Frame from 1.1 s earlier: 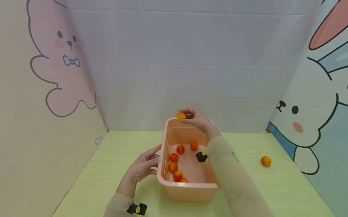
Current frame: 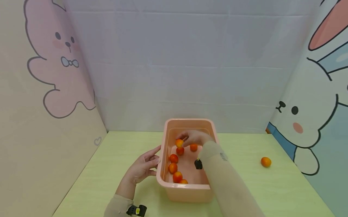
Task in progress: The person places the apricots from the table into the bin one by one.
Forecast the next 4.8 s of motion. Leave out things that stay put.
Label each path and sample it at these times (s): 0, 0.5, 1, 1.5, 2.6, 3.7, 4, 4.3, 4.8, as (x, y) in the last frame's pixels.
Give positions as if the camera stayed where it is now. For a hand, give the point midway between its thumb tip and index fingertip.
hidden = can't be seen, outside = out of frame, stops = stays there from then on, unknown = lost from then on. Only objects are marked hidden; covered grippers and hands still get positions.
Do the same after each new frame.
orange apricot: (179, 143) (183, 159) stops
right hand: (178, 144) (179, 150) (179, 133) (195, 126) (247, 145) (266, 156) (267, 158) (265, 158) (263, 158)

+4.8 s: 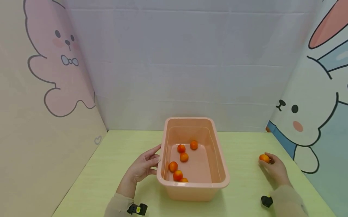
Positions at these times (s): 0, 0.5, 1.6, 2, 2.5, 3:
orange apricot: (264, 159) (252, 141) (191, 102) (180, 113) (175, 123) (173, 139)
right hand: (263, 156) (249, 139) (189, 102) (177, 113) (173, 124) (172, 140)

